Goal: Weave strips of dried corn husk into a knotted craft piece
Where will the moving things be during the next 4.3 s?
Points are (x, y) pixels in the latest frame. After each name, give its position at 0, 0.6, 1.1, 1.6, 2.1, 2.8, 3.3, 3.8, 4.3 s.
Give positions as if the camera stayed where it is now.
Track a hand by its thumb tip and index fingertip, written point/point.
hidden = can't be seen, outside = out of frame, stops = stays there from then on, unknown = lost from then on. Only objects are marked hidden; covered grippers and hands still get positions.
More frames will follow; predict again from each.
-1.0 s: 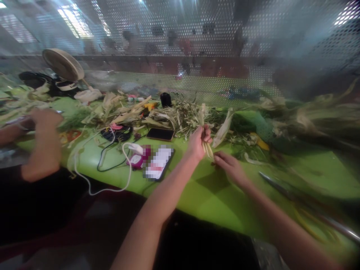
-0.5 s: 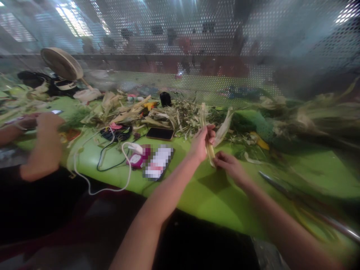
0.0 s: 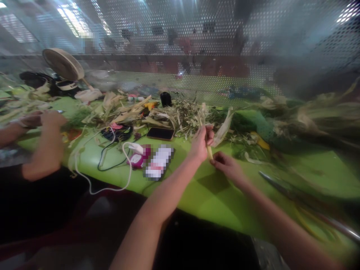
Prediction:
bundle of thin corn husk strips: (206, 137) (207, 133) (221, 144) (225, 150) (223, 148) (213, 141) (223, 138) (220, 139) (209, 136)
left hand: (205, 125)/(212, 129) (205, 126)/(213, 133) (229, 140)/(225, 148) (236, 147)/(234, 152) (230, 145)/(229, 153) (218, 134)/(219, 140) (226, 138)/(227, 145) (222, 135)/(223, 141) (210, 125)/(212, 131)
right hand: (210, 160)/(214, 162) (211, 157)/(212, 165) (229, 147)/(226, 144) (235, 144)/(236, 147) (241, 141)/(238, 139) (240, 150)/(240, 151) (250, 140)/(251, 143) (255, 139)/(254, 138) (233, 154)/(226, 148)

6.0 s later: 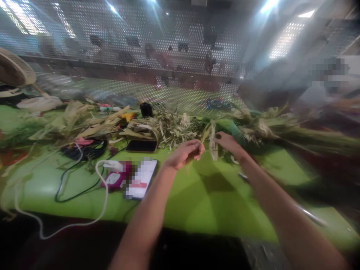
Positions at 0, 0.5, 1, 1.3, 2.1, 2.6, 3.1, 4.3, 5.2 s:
bundle of thin corn husk strips: (202, 143) (203, 146) (193, 142) (175, 139) (196, 143) (198, 148) (200, 152) (202, 149) (195, 148)
broad pale corn husk: (213, 142) (206, 134) (199, 127) stops
left hand: (201, 144)/(200, 151) (201, 148)/(201, 156) (192, 142)/(192, 149) (177, 130)/(175, 136) (197, 140)/(198, 146) (201, 143)/(200, 147) (203, 144)/(201, 148) (206, 148)/(205, 154) (199, 144)/(201, 148)

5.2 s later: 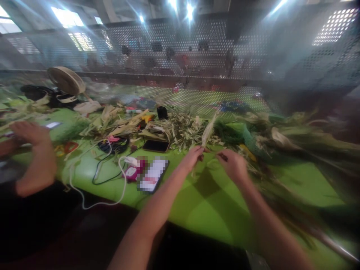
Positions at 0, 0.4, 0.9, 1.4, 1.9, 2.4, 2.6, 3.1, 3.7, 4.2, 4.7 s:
bundle of thin corn husk strips: (202, 151) (206, 156) (211, 157) (207, 156) (212, 162) (199, 151) (200, 158) (207, 153) (215, 172) (204, 162) (202, 154)
left hand: (206, 149)/(208, 152) (209, 152)/(210, 157) (212, 156)/(211, 162) (208, 153)/(208, 158) (206, 160)/(207, 165) (201, 148)/(202, 152) (202, 156)/(204, 160) (209, 153)/(210, 158) (211, 167)/(212, 170) (207, 158)/(208, 162) (205, 152)/(206, 156)
right hand: (218, 156)/(217, 157) (215, 157)/(213, 158) (214, 154)/(215, 158) (215, 155)/(216, 157) (225, 153)/(225, 155) (212, 161)/(210, 162) (210, 164)/(207, 166) (217, 156)/(215, 157) (220, 155)/(218, 156) (215, 160)/(212, 162) (211, 160)/(209, 162)

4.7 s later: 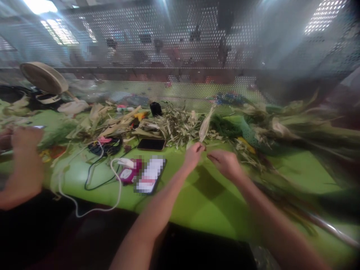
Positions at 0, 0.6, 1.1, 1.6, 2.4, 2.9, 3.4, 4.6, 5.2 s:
bundle of thin corn husk strips: (201, 150) (202, 152) (208, 155) (210, 155) (211, 156) (204, 165) (211, 163) (209, 168) (208, 168)
left hand: (204, 148)/(205, 152) (204, 147)/(206, 147) (212, 151)/(213, 155) (211, 158)/(213, 153) (213, 156)/(214, 155) (213, 153)/(211, 152) (211, 151)/(208, 151) (212, 154)/(210, 153) (210, 156)/(209, 153)
right hand: (211, 156)/(208, 158) (212, 153)/(210, 151) (214, 147)/(218, 154) (213, 148)/(219, 156) (213, 150)/(219, 157) (214, 151)/(217, 154) (213, 156)/(216, 159) (215, 154)/(214, 154) (214, 155)/(211, 153)

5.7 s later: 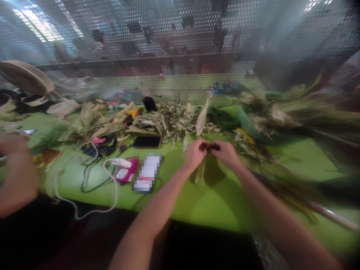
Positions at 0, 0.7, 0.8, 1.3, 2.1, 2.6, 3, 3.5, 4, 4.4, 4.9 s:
bundle of thin corn husk strips: (203, 163) (206, 163) (203, 163) (209, 162) (210, 159) (208, 158) (206, 159) (208, 159) (208, 158) (208, 158) (202, 158)
left hand: (205, 150)/(208, 146) (204, 147)/(208, 146) (204, 147)/(208, 147) (205, 148)/(207, 146) (205, 144)/(203, 146) (207, 142)/(204, 145) (205, 144)/(202, 145) (208, 149)/(208, 147) (209, 147)/(207, 147) stops
right hand: (212, 151)/(209, 150) (212, 149)/(208, 147) (212, 149)/(210, 147) (212, 148)/(209, 145) (216, 147)/(214, 148) (213, 142)/(213, 141) (209, 148)/(211, 150) (208, 145)/(213, 150) (214, 140)/(214, 146) (214, 146)/(210, 140) (212, 147)/(209, 148)

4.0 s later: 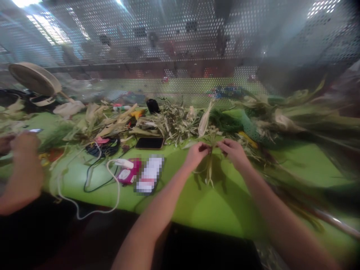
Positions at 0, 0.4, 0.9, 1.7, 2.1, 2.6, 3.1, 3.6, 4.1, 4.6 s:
bundle of thin corn husk strips: (210, 160) (211, 161) (205, 161) (205, 161) (204, 161) (209, 163) (211, 163) (210, 157) (206, 157) (201, 157)
left hand: (211, 150)/(210, 150) (209, 150)/(210, 149) (211, 149)/(210, 148) (210, 150)/(211, 148) (208, 149)/(210, 148) (210, 150)/(210, 148) (210, 149)/(212, 148) (206, 145)/(205, 146) (204, 144)/(203, 146) (203, 143)/(202, 143)
right hand: (217, 143)/(217, 149) (217, 149)/(213, 143) (214, 150)/(212, 150) stops

